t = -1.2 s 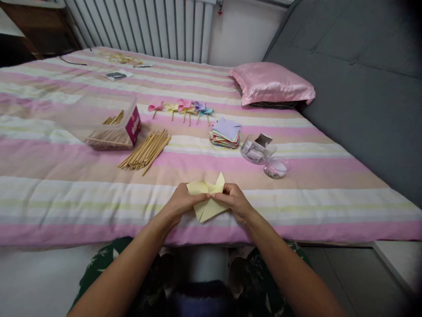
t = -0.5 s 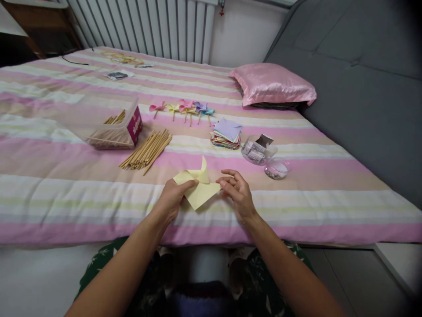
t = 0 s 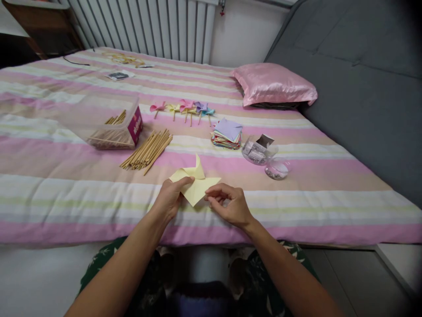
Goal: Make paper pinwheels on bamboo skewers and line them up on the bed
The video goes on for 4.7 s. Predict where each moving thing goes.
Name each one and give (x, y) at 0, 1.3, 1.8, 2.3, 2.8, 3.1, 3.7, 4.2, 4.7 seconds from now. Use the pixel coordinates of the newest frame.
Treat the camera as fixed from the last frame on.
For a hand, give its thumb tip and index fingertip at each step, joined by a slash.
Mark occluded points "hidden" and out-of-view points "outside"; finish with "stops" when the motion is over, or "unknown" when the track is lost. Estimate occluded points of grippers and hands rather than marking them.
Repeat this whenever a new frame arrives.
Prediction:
yellow paper pinwheel: (196, 183) (201, 184) (205, 184) (205, 184) (204, 184) (206, 185) (209, 190) (209, 200) (208, 207)
left hand: (195, 178)/(194, 175) (205, 183)/(201, 183) (206, 184)/(204, 186) (206, 185)/(205, 184) (206, 183)/(201, 183) (207, 185)/(204, 182) (213, 190)/(210, 190) (208, 192)/(208, 193) (208, 206)/(207, 209)
right hand: (209, 200)/(205, 193) (209, 188)/(210, 192) (210, 188)/(211, 192) (210, 188)/(210, 191) (211, 187)/(217, 185) (212, 188)/(214, 179) (212, 190)/(211, 192) (213, 200)/(210, 200) (212, 206)/(212, 210)

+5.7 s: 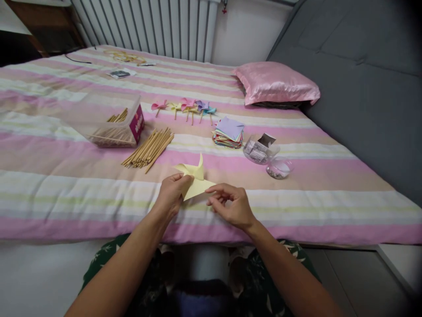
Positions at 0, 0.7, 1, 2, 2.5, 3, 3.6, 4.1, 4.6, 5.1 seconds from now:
yellow paper pinwheel: (196, 179) (201, 178) (204, 178) (209, 178) (203, 176) (201, 176) (202, 176) stops
left hand: (196, 178)/(192, 179) (205, 180)/(198, 186) (206, 181)/(203, 186) (211, 184)/(209, 188) (204, 181)/(202, 186) (198, 179)/(197, 182) (199, 180)/(198, 184) stops
right hand: (211, 199)/(206, 193) (205, 193)/(203, 191) (209, 188)/(208, 190) (211, 186)/(211, 190) (212, 187)/(212, 189) (263, 168)/(269, 159) (274, 176)/(271, 175) (274, 173)/(273, 174) stops

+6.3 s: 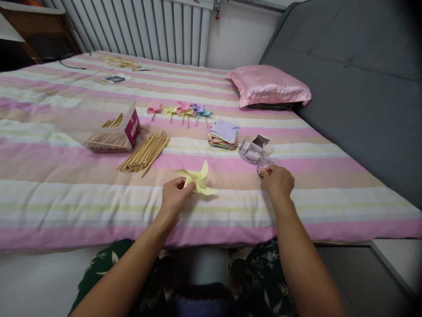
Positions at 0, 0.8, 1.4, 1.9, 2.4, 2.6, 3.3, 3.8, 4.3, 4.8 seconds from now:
small metal pin: hidden hidden (258, 162) (221, 180) hidden hidden hidden (218, 182) (204, 189) (205, 187)
left hand: (195, 185)/(194, 189) (195, 185)/(194, 190) (195, 185)/(193, 191) (195, 185)/(194, 189) (195, 185)/(195, 188) (195, 185)/(195, 188) (196, 184)/(194, 190) (198, 182)/(196, 189) (205, 184)/(203, 191) (208, 186)/(200, 195)
right hand: (264, 170)/(265, 171) (264, 169)/(265, 170) (259, 164)/(258, 161) (224, 183)/(219, 176) (228, 181)/(220, 179) (226, 179)/(221, 179) (224, 179)/(220, 180) (218, 181)/(218, 180) (205, 191)/(204, 188) (207, 189)/(206, 186)

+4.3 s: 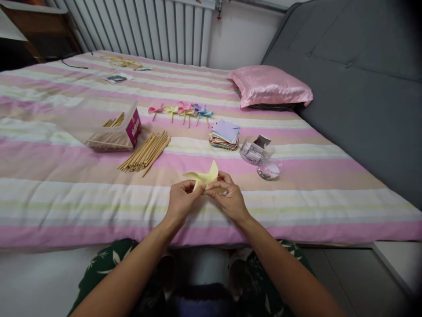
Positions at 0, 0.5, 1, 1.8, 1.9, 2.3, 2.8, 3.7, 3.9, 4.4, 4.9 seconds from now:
yellow paper pinwheel: (206, 178) (206, 179) (206, 179) (208, 181) (209, 182) (211, 184) stops
right hand: (206, 191)/(205, 188) (208, 189)/(207, 186) (209, 188)/(208, 186) (209, 188)/(213, 174) (209, 189)/(208, 183) (209, 189)/(207, 186) (209, 190)/(207, 187) (209, 189)/(208, 185) (209, 188)/(208, 185) (209, 189)/(208, 187) (210, 189)/(209, 190)

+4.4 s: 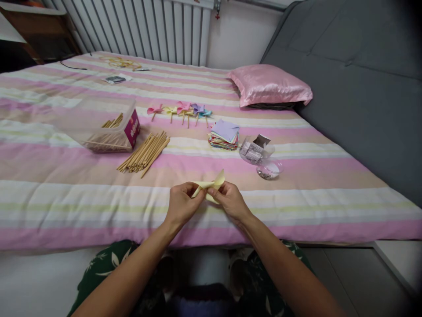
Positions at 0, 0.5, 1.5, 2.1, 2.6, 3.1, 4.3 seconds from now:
left hand: (207, 190)/(204, 195) (208, 191)/(208, 194) (211, 192)/(207, 196) (207, 193)/(204, 196) (208, 194)/(206, 195) (210, 196)/(207, 197) (156, 159)/(156, 151)
right hand: (208, 190)/(207, 187) (209, 189)/(208, 191) (209, 192)/(210, 189) (207, 194)/(208, 189) (208, 194)/(208, 190) (209, 195)/(208, 193) (215, 184)/(214, 182)

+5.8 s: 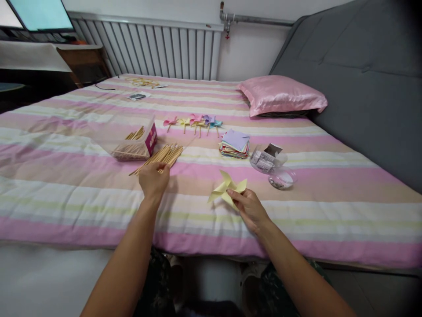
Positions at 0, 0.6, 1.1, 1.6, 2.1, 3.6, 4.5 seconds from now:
yellow paper pinwheel: (227, 189) (259, 172) (258, 173) (238, 200) stops
bamboo skewer: hidden (207, 186) (214, 182) (215, 178) (222, 187) (227, 190) (228, 191)
left hand: (166, 166)/(166, 166) (188, 193)/(189, 189) (210, 184)/(211, 185) (206, 187)/(208, 187) (210, 193)/(212, 192) (211, 195)/(213, 197) (212, 195)/(212, 197)
right hand: (228, 190)/(226, 188) (258, 176)/(261, 175) (258, 175)/(261, 177) (238, 199)/(237, 199) (242, 196)/(240, 194) (242, 198)/(240, 194) (243, 199)/(242, 196)

